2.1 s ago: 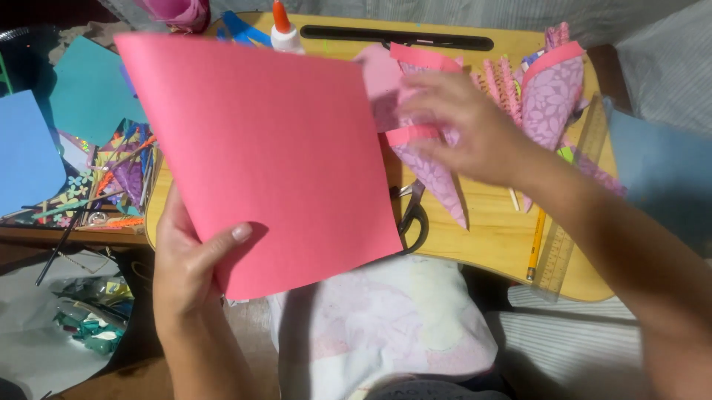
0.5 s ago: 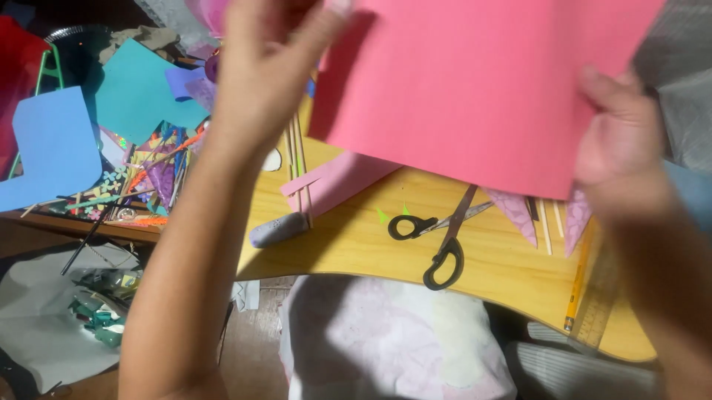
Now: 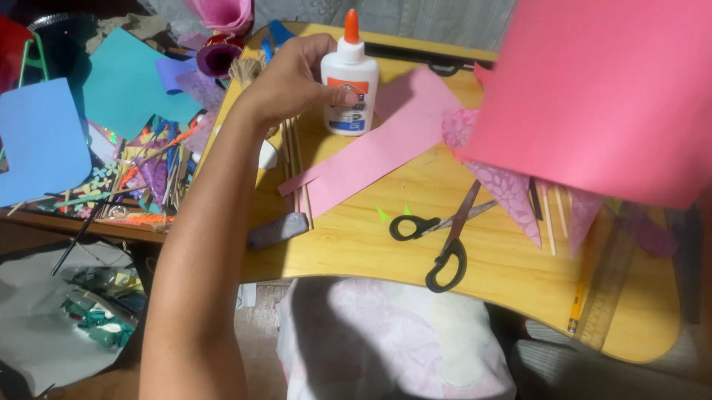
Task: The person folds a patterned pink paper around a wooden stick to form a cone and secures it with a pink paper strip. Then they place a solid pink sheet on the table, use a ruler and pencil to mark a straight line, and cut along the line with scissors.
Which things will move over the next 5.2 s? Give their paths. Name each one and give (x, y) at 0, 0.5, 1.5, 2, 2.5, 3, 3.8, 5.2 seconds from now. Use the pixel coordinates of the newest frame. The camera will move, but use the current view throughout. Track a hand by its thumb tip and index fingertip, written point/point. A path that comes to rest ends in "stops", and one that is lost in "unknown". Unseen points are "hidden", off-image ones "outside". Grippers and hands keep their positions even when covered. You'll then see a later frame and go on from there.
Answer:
solid pink paper sheet: (529, 81) (601, 98) (323, 162) stops
white Elmer's glue bottle: (349, 89) (325, 39) (331, 48) stops
yellow pencil: (583, 278) (583, 278) (583, 278) (583, 278) (614, 242) (649, 316) (339, 195) (338, 214)
clear plastic ruler: (612, 256) (612, 256) (612, 256) (612, 256) (698, 269) outside (450, 197) (455, 190)
left hand: (358, 104)/(351, 73) (338, 55)/(309, 25) (284, 150)/(227, 83) (592, 313)/(601, 304) (613, 280)/(615, 273) (694, 335)/(657, 333) (341, 213)/(358, 187) (374, 240)/(356, 207)

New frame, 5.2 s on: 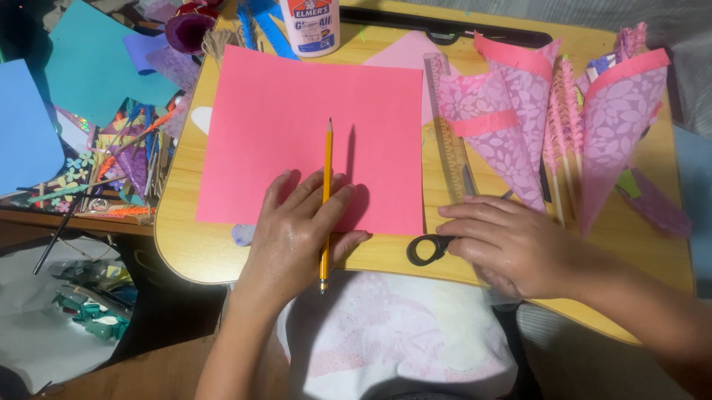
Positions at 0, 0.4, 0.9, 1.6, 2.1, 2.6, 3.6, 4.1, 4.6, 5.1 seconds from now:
yellow pencil: (327, 203) (328, 203) (321, 203) (319, 203) (338, 196) (382, 206) (341, 199) stops
clear plastic ruler: (456, 172) (431, 171) (403, 165) (378, 168) (379, 168) (407, 172) (407, 168) stops
black-handled scissors: (462, 217) (462, 217) (480, 230) (484, 253) stops
left hand: (368, 232)/(347, 196) (371, 230)/(350, 195) (364, 225)/(344, 191) (357, 223)/(344, 192) (354, 208)/(362, 186) (407, 226)/(411, 193) (372, 208)/(361, 186) stops
right hand: (462, 265)/(450, 251) (416, 249)/(400, 233) (414, 290)/(412, 188) (415, 274)/(396, 228) (423, 229)/(411, 194) (413, 211)/(416, 141) (409, 216)/(404, 137) (412, 217)/(405, 137) (411, 218)/(406, 136) (418, 212)/(407, 136)

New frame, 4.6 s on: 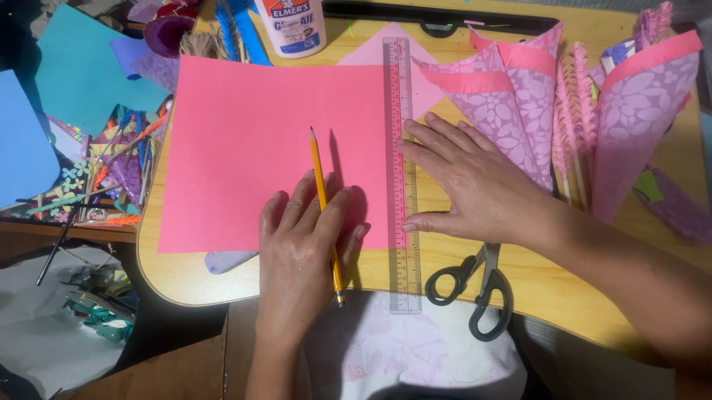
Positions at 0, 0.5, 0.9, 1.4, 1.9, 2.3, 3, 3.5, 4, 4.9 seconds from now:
yellow pencil: (325, 213) (326, 213) (326, 213) (327, 212) (326, 213) (327, 213) (327, 213) (327, 213) (341, 153) (366, 121)
left hand: (358, 221)/(347, 196) (359, 222)/(348, 197) (359, 222)/(348, 198) (359, 221)/(348, 197) (358, 222)/(348, 198) (361, 222)/(349, 197) (360, 223)/(349, 198) (358, 223)/(349, 198) (363, 130)/(374, 108) (375, 126)/(376, 111)

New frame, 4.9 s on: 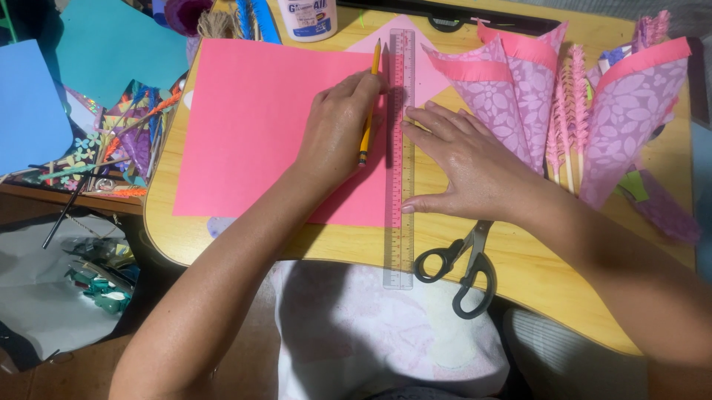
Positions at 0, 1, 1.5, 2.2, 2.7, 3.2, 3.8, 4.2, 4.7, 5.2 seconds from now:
solid pink paper sheet: (293, 132) (293, 132) (293, 132) (293, 132) (293, 132) (293, 132) (293, 132) (293, 132) (293, 132) (270, 143)
yellow pencil: (370, 106) (360, 96) (364, 97) (365, 96) (352, 155) (343, 279) (352, 238) (438, 137) (453, 170) (453, 170)
left hand: (378, 111)/(380, 97) (383, 76)/(382, 79) (385, 74)/(383, 81) (387, 76)/(384, 75) (381, 131)/(368, 150) (373, 243)/(362, 257) (393, 211)/(368, 212) (429, 125)/(438, 113) (449, 255)/(453, 266) (432, 258)/(444, 251)
right hand: (405, 211)/(401, 124) (405, 209)/(402, 124) (406, 209)/(402, 125) (405, 208)/(402, 124) (404, 209)/(403, 126) (402, 212)/(400, 123) (407, 209)/(401, 122) (458, 162)/(456, 130) (386, 174)/(370, 141) (338, 114)/(348, 56)

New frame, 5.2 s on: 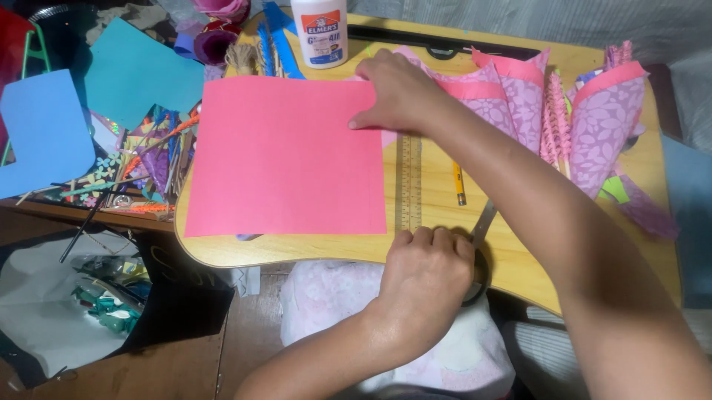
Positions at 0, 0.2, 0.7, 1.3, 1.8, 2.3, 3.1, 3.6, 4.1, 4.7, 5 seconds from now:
solid pink paper sheet: (289, 156) (291, 156) (314, 131) (346, 115) (355, 121) (368, 146) (368, 146) (371, 144) (372, 143) (375, 142) (382, 144)
black-handled scissors: (478, 242) (480, 243) (467, 252) (440, 293) (388, 320) (400, 310) (408, 297) (408, 299) (408, 299) (407, 303) (408, 309)
left hand: (439, 257)/(449, 250) (461, 275)/(452, 243) (444, 268)/(452, 274) (416, 319)/(410, 305) (396, 364)/(390, 328) (397, 356)/(398, 306) (408, 335)/(402, 293) (407, 337)/(404, 296) (405, 335)/(405, 299) (404, 340)/(407, 301) (403, 345)/(409, 300)
right hand: (351, 130)/(359, 80) (359, 125)/(372, 92) (395, 74)/(394, 54) (425, 132)/(424, 91) (430, 180)/(422, 143) (440, 228)/(435, 150) (440, 229)/(436, 150) (441, 229)/(437, 150) (443, 232)/(439, 151) (444, 233)/(441, 155) (456, 221)/(455, 137)

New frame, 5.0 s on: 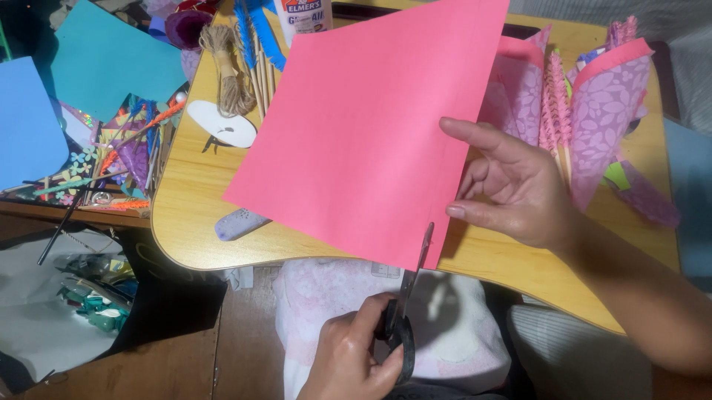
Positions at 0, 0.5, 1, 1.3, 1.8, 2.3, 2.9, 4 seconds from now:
solid pink paper sheet: (369, 133) (367, 147) (370, 150) (370, 147) (375, 153) (385, 169) (380, 173) (375, 179)
black-handled scissors: (402, 306) (413, 296) (414, 295) (411, 295) (413, 299) (433, 323) (429, 325) (430, 308)
left hand: (396, 344)/(402, 298) (410, 336)/(407, 293) (407, 335)/(406, 292) (405, 335)/(407, 297) (404, 339)/(407, 298) (416, 336)/(398, 309) (418, 325)/(405, 324) (412, 326)/(398, 337)
right hand: (451, 215)/(449, 125) (450, 232)/(446, 143) (450, 233)/(441, 145) (449, 233)/(441, 145) (459, 225)/(452, 144) (477, 241)/(459, 158) (468, 244)/(454, 167) (465, 241)/(454, 165)

